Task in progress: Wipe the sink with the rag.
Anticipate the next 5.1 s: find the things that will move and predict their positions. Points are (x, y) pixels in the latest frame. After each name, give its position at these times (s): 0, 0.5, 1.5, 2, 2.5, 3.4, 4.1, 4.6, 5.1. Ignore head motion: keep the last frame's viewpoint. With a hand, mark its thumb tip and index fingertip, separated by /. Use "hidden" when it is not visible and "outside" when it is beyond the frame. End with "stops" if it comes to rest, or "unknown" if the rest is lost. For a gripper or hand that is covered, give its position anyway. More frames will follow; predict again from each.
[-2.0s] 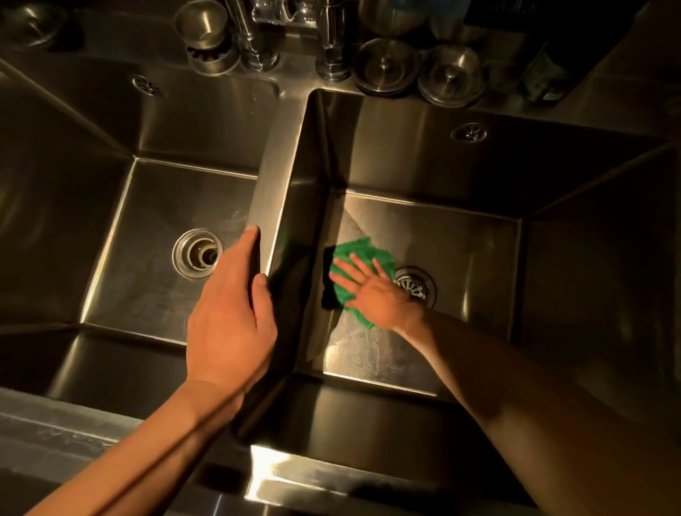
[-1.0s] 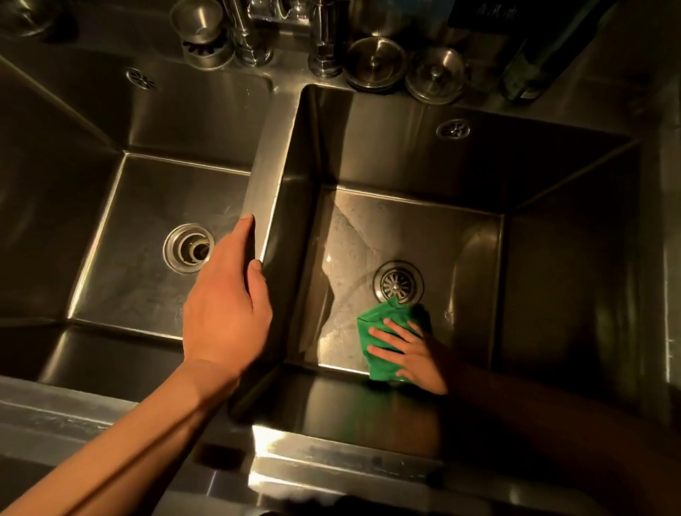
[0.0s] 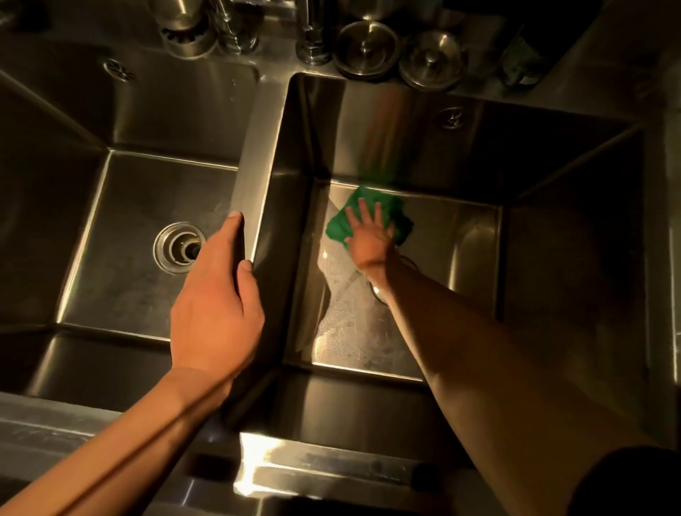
green rag: (368, 218) (333, 308) (340, 306) (343, 254) (431, 239) (358, 322) (451, 285) (407, 347) (354, 343)
right hand: (349, 239)/(350, 207) (322, 328)/(316, 309) (321, 345)/(316, 323) (327, 279)/(317, 256) (419, 251)/(422, 218) (354, 353)/(326, 327) (438, 318)/(440, 263) (415, 339)/(400, 321) (371, 351)/(346, 339)

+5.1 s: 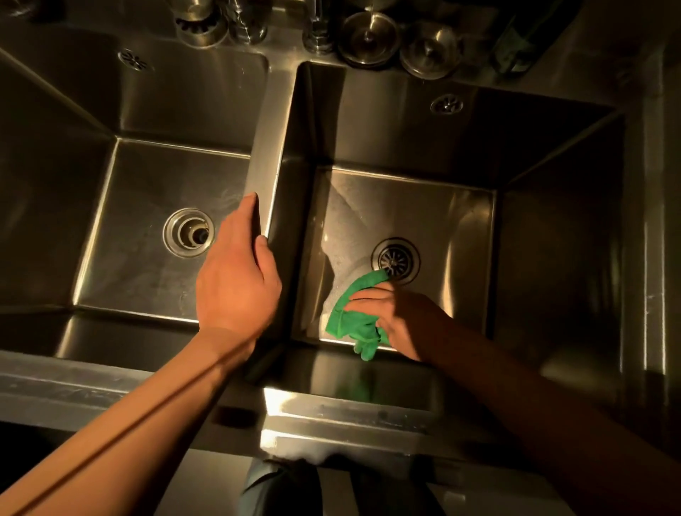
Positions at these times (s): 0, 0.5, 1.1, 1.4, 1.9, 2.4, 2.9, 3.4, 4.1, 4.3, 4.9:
green rag: (359, 314) (354, 357) (370, 348) (388, 364) (471, 365) (309, 356) (429, 361) (428, 355) (435, 403) (433, 400) hidden
left hand: (261, 237)/(247, 193) (263, 237)/(254, 192) (261, 239)/(249, 193) (263, 238)/(253, 192) (262, 237)/(250, 191) (263, 238)/(251, 192) (264, 238)/(249, 192) (262, 240)/(245, 195) (228, 265)/(228, 230) (118, 343)/(139, 293) unknown
right hand: (375, 320)/(351, 310) (354, 372)/(339, 341) (328, 365)/(337, 353) (361, 387)/(353, 386) (457, 371)/(455, 363) (300, 362)/(302, 359) (427, 367)/(437, 365) (431, 361)/(434, 345) (459, 400)/(446, 402) (471, 432)/(450, 396) unknown

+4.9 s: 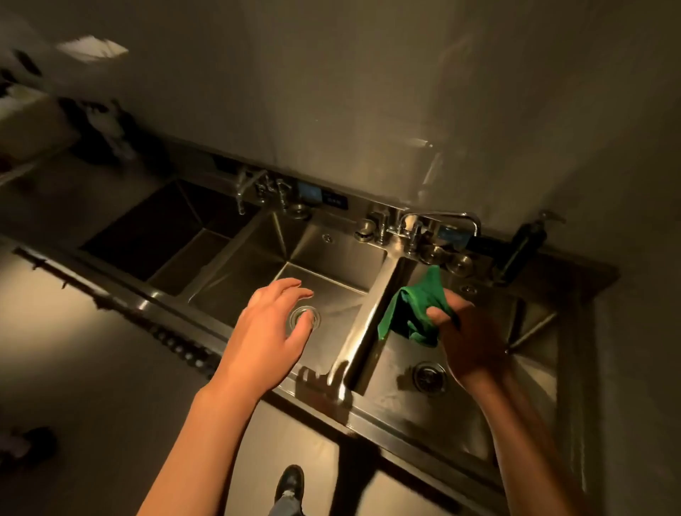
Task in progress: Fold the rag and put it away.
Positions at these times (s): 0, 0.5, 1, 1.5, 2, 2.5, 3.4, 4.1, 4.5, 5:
green rag: (417, 309) (325, 280) (171, 238) (12, 242) outside outside outside (7, 153) (34, 151) (36, 155)
left hand: (310, 311)/(312, 290) (221, 294)/(225, 273) (39, 257)/(51, 237) outside outside outside outside outside outside/(8, 145) (33, 160)/(45, 149)
right hand: (430, 308)/(422, 295) (343, 271)/(326, 261) (183, 225)/(174, 207) (28, 232)/outside outside outside outside (12, 149)/(15, 148) (36, 152)/(42, 147) (35, 152)/(39, 145)

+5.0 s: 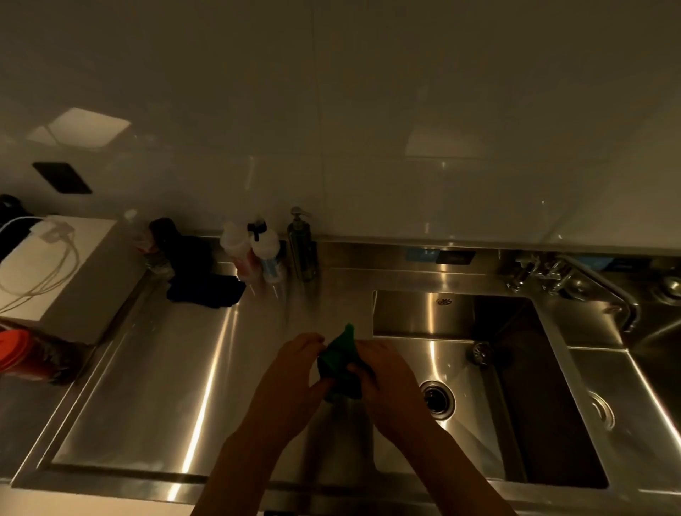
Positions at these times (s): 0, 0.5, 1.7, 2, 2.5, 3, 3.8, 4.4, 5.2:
green rag: (340, 365) (301, 348) (302, 372) (321, 365) (307, 371) (295, 377) (298, 385) (296, 381) (301, 394)
left hand: (334, 375)/(329, 344) (267, 343)/(270, 343) (284, 384)/(288, 362) (319, 377)/(328, 343) (284, 376)/(280, 372) (278, 412)/(275, 415) (297, 395)/(296, 358) (287, 369)/(286, 343) (303, 365)/(302, 338)
right hand: (353, 363)/(341, 344) (331, 323)/(325, 313) (344, 392)/(342, 375) (354, 386)/(345, 373) (347, 372)/(339, 351) (324, 329)/(316, 299) (307, 409)/(316, 377) (313, 383)/(321, 357) (319, 388)/(327, 361)

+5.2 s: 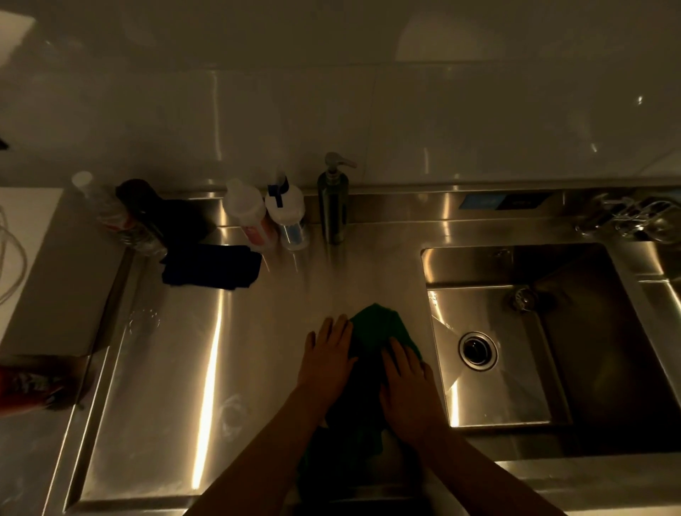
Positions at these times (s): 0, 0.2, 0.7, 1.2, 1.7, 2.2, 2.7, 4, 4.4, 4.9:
green rag: (360, 388) (359, 394) (360, 405) (354, 410) (355, 407) (354, 403) (361, 378) (354, 354) (357, 354) (360, 351)
left hand: (354, 352)/(347, 319) (352, 351)/(351, 336) (357, 365)/(359, 343) (331, 366)/(333, 355) (333, 354)/(335, 341) (322, 346)/(321, 341) (318, 307)/(315, 300) (323, 396)/(326, 363) (343, 468)/(340, 426) (345, 414)/(351, 405)
right hand: (382, 381)/(384, 346) (377, 360)/(377, 328) (388, 366)/(385, 336) (390, 370)/(386, 361) (391, 360)/(386, 341) (390, 354)/(394, 349) (399, 301)/(396, 292) (387, 393)/(380, 354) (348, 468)/(353, 400) (352, 435)/(361, 386)

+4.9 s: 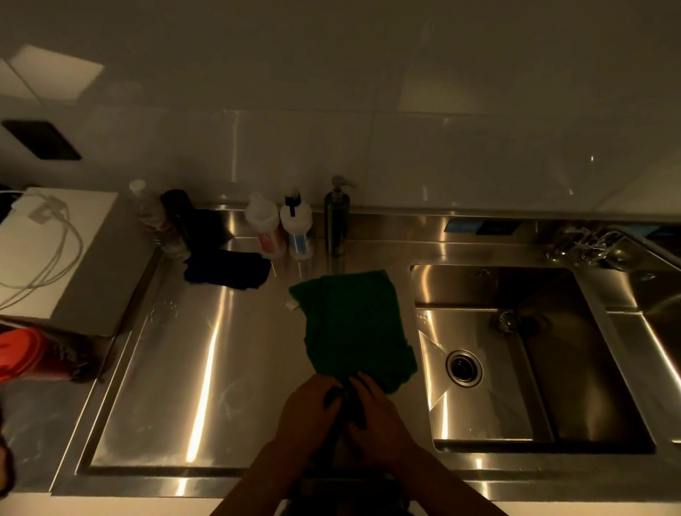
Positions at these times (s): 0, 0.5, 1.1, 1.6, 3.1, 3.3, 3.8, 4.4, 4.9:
green rag: (352, 340) (355, 343) (356, 354) (355, 355) (344, 356) stops
left hand: (337, 393)/(342, 387) (343, 386)/(345, 391) (300, 395)/(316, 385) (293, 419)/(308, 414) (321, 340)/(323, 308) (319, 343)/(325, 319) (340, 473)/(348, 448) (335, 419)/(343, 403) (299, 411)/(310, 409)
right hand: (341, 413)/(352, 372) (337, 420)/(347, 395) (383, 408)/(379, 409) (371, 467)/(370, 426) (372, 344)/(366, 307) (372, 349)/(366, 312) (364, 489)/(365, 444) (351, 418)/(350, 398) (383, 420)/(379, 426)

